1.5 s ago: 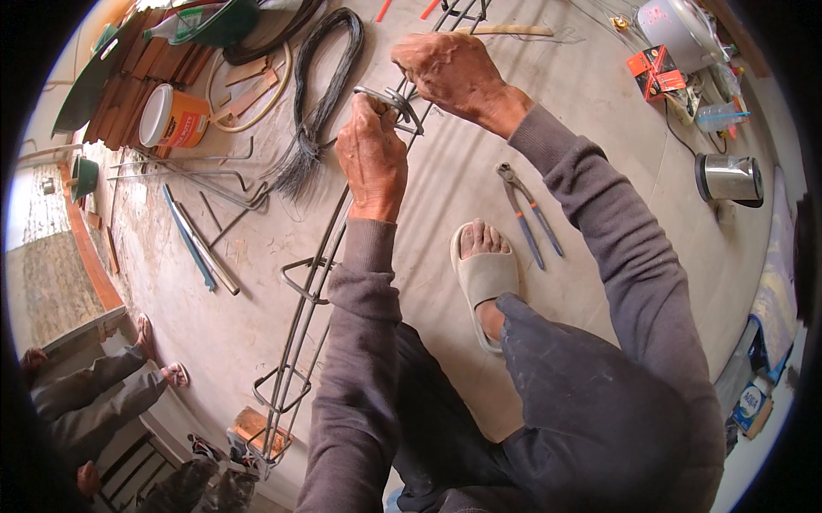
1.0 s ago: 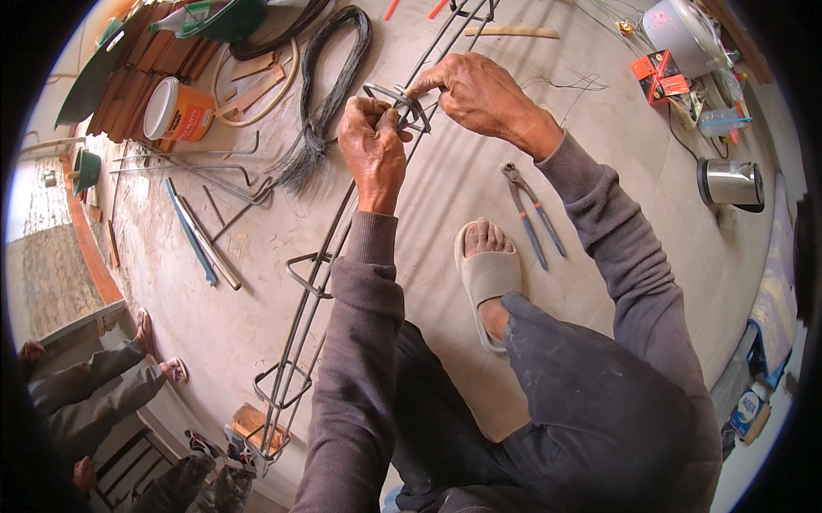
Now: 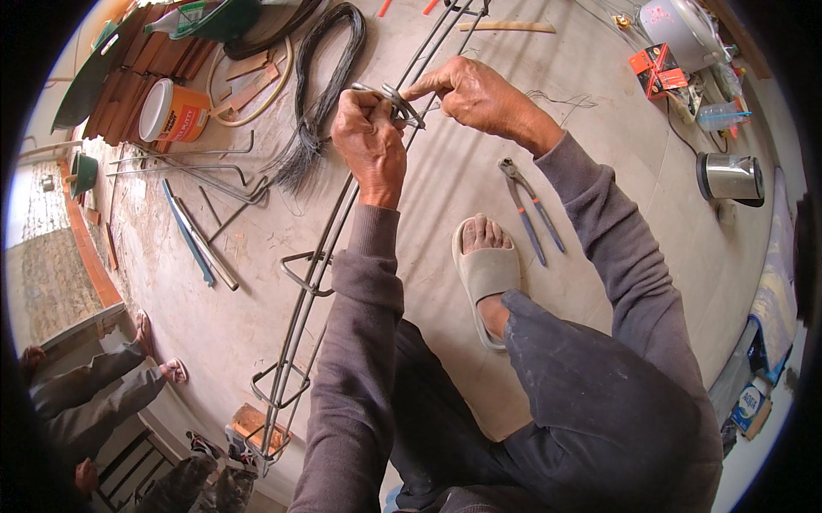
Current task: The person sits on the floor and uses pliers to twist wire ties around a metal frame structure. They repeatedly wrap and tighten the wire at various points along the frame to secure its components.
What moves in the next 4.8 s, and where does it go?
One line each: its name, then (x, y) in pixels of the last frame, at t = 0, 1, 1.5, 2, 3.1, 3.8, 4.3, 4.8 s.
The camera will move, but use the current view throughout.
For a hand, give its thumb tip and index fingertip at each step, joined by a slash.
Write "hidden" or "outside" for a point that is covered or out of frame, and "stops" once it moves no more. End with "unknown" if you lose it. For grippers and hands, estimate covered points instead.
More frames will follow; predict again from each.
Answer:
long rebar cage frame: (344, 205) (342, 207) (338, 209) (344, 202) (346, 199) (357, 190) (345, 200) (348, 202)
thin tie wire: (401, 99) (407, 96) (405, 94) (398, 81) (431, 76) (436, 90) (423, 104) (416, 102)
left hand: (385, 100)/(380, 106) (395, 105)/(399, 91) (411, 115)/(401, 93) (410, 113)/(399, 98) (404, 109)/(397, 96) (410, 108)/(405, 99) (406, 109)/(400, 97) (407, 108)/(400, 93)
right hand: (448, 98)/(407, 97) (437, 80)/(408, 88) (417, 68)/(415, 70) (392, 50)/(404, 52) (461, 72)/(448, 53) (454, 68)/(445, 64) (450, 163)/(442, 160) (421, 101)/(417, 99)

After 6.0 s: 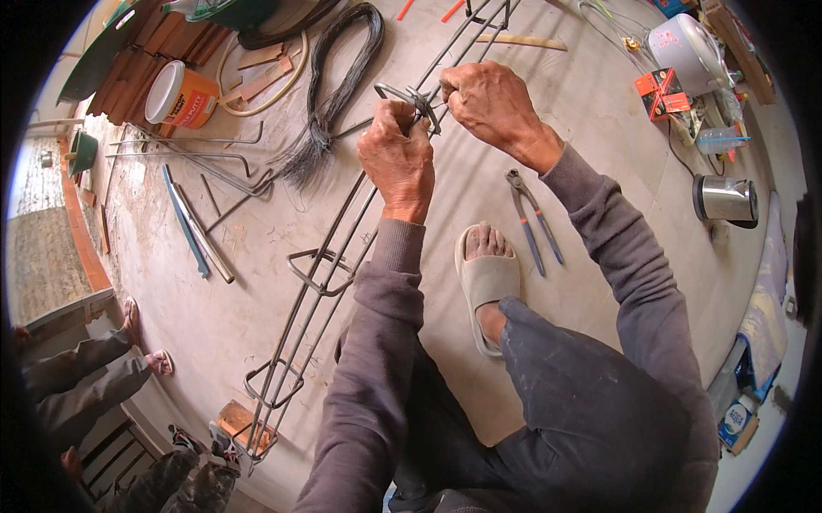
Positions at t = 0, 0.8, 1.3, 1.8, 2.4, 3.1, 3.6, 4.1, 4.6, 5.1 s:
pliers with blue and orange handles: (529, 212) (529, 212) (529, 212) (529, 212) (529, 212) (529, 212) (529, 212) (539, 208) (523, 151) (497, 93)
thin tie wire: (430, 97) (429, 103) (414, 104) (403, 102) (422, 88) (417, 94) (443, 60) (458, 67) (455, 71) (446, 79)
left hand: (422, 118)/(410, 111) (425, 121)/(421, 121) (426, 120)/(421, 111) (434, 115)/(424, 117) (432, 114)/(423, 111) (433, 104)/(419, 106) (437, 103)/(418, 111) (435, 107)/(419, 109) (417, 122)/(422, 92) (448, 127)/(432, 91)
right hand: (454, 93)/(457, 95) (446, 118)/(451, 116) (435, 125)/(436, 118) (398, 97)/(404, 82) (434, 65)/(441, 61) (432, 94)/(432, 92) (537, 252)/(539, 210) (542, 242)/(532, 228) (554, 210)/(522, 166) (573, 99)/(518, 52)

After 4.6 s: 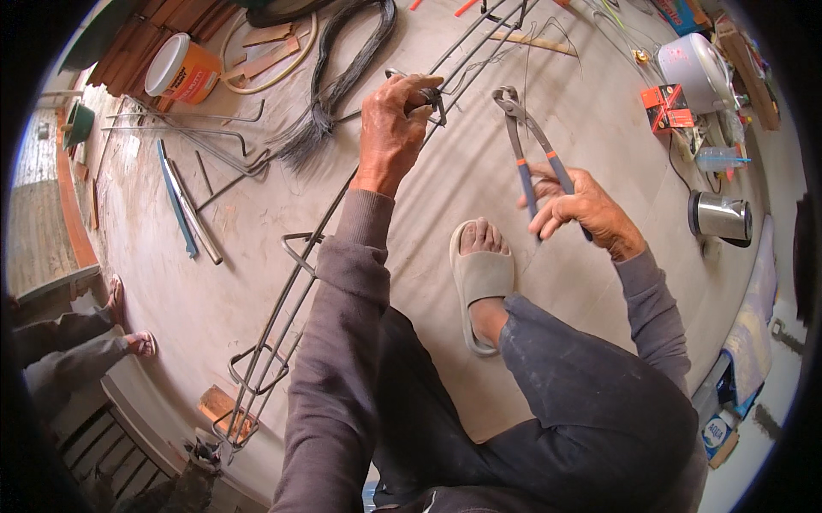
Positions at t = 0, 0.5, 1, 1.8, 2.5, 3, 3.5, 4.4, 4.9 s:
pliers with blue and orange handles: (532, 150) (513, 90) (506, 74) (489, 64) (489, 70) (497, 86) (501, 94) (508, 86) (509, 94)
thin tie wire: (470, 64) (461, 71) (456, 69) (449, 64) (437, 67) (447, 73) (449, 75) (447, 73) (451, 79)
left hand: (426, 111)/(435, 82) (458, 119)/(445, 82) (461, 113)/(447, 76) (454, 109)/(439, 80) (457, 112)/(443, 88) (448, 109)/(444, 83) (444, 107)/(437, 89) (446, 71)/(436, 101) (444, 77)/(432, 112)
right hand: (556, 212)/(527, 165) (585, 105)/(537, 52) (579, 70)/(519, 30) (566, 36)/(487, 14) (553, 49)/(518, 20) (551, 71)/(552, 53) (556, 86)/(554, 68) (552, 85)/(564, 63) (559, 95)/(564, 75)

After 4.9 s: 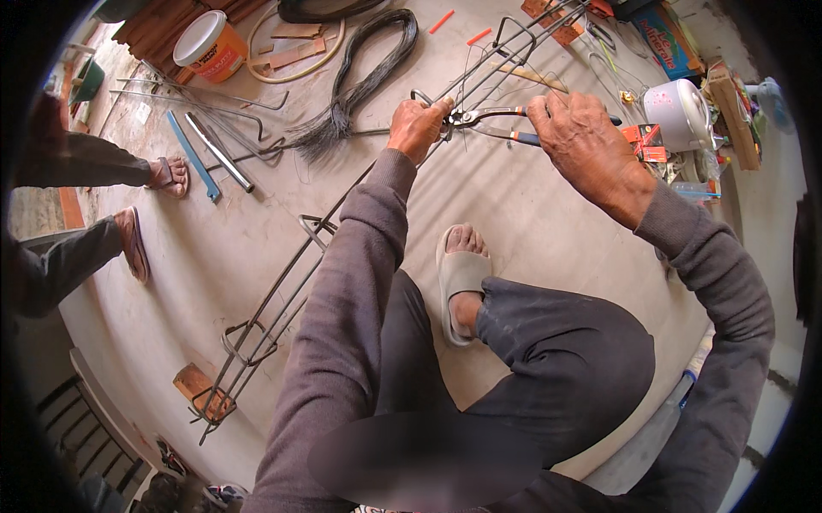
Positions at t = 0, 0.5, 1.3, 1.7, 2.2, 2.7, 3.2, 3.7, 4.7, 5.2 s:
pliers with blue and orange handles: (509, 123) (517, 143) (512, 157) (513, 158) (518, 163) (517, 145) (513, 144) (511, 157) (520, 145) (516, 154)
thin tie wire: (459, 103) (460, 120) (460, 124) (463, 125) (453, 125) (451, 123) (459, 130) (461, 131) (456, 125) (461, 128)
left hand: (453, 100)/(438, 128) (454, 99)/(443, 127) (450, 131)/(455, 112) (455, 127)/(455, 120) (513, 161)/(531, 129) (526, 143)/(519, 131) (434, 134)/(428, 119) (456, 155)/(455, 109) (506, 142)/(517, 131) (449, 114)/(452, 129)
right hand: (545, 127)/(552, 112) (565, 175)/(551, 166) (548, 195)/(526, 194) (548, 194)/(527, 194) (549, 189)/(536, 197) (565, 162)/(552, 122) (573, 168)/(550, 149) (559, 197)/(534, 197) (564, 163)/(563, 146) (560, 186)/(550, 175)

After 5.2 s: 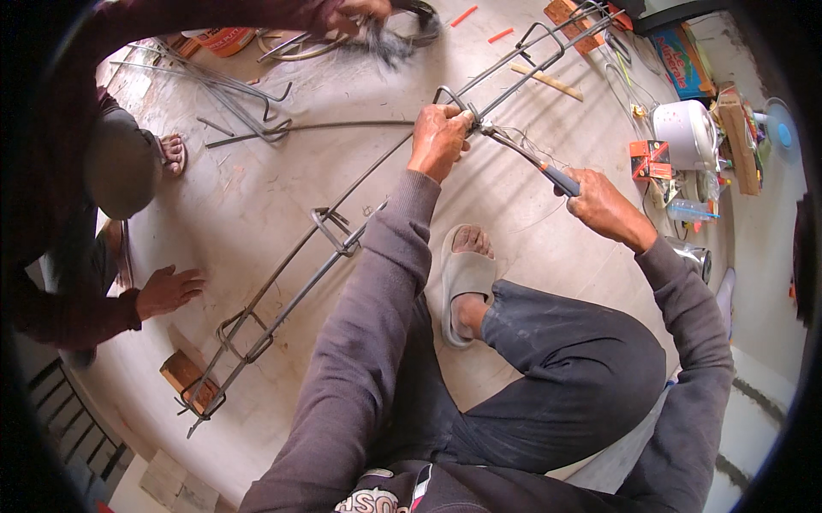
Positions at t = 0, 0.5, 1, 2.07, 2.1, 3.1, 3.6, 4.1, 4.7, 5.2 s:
pliers with blue and orange handles: (536, 160) (526, 175) (520, 180) (523, 171) (524, 172) (523, 174) (529, 167) (530, 169) (528, 176) (536, 185)
left hand: (472, 112)/(473, 128) (474, 113)/(475, 125) (480, 105)/(472, 122) (486, 109)/(473, 119) (487, 110)/(474, 119) (484, 114)/(469, 120) (482, 116)/(469, 123) (481, 118)/(467, 123) (470, 122)/(454, 131) (525, 191)/(547, 169)
right hand: (576, 198)/(567, 185) (556, 225)/(531, 223) (554, 229)/(519, 209) (553, 200)/(517, 202) (553, 201)/(517, 203) (559, 225)/(527, 213) (572, 208)/(573, 205) (573, 219)/(548, 209) (571, 210)/(522, 217) (571, 197)/(534, 226)

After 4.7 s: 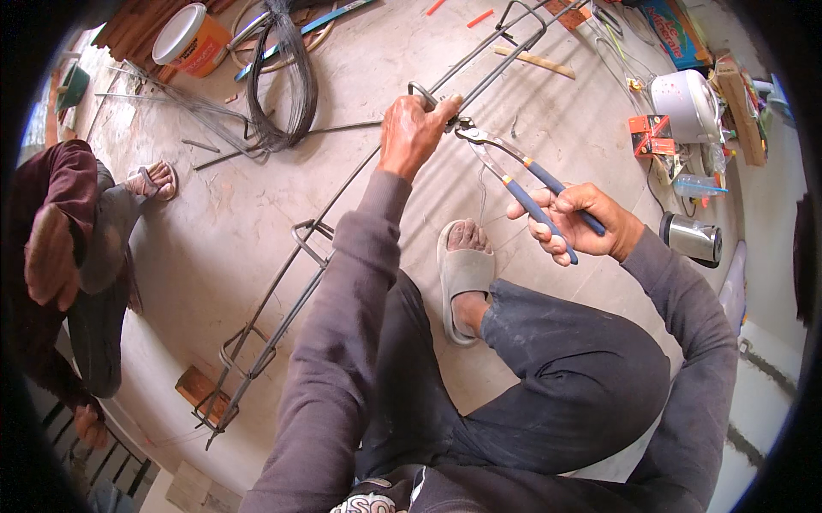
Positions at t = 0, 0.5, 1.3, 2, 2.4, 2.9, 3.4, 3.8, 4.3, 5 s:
pliers with blue and orange handles: (515, 168) (526, 176) (533, 154) (530, 163) (527, 154) (525, 154) (522, 165) (525, 160) (519, 158) (509, 179)
left hand: (451, 115)/(435, 126) (516, 183)/(537, 158) (530, 157)/(532, 156) (532, 163)/(539, 151) (533, 153)/(537, 150) (528, 163)/(532, 168) (531, 179)/(536, 159) (528, 163)/(534, 152) (532, 174)/(534, 162) (516, 205)/(548, 160)
right hand: (564, 202)/(513, 213) (564, 188)/(526, 221) (572, 187)/(575, 171) (569, 196)/(555, 186) (570, 189)/(565, 150) (569, 184)/(558, 170) (558, 215)/(542, 210) (562, 195)/(555, 176) (557, 192)/(556, 172) (540, 216)/(517, 218)

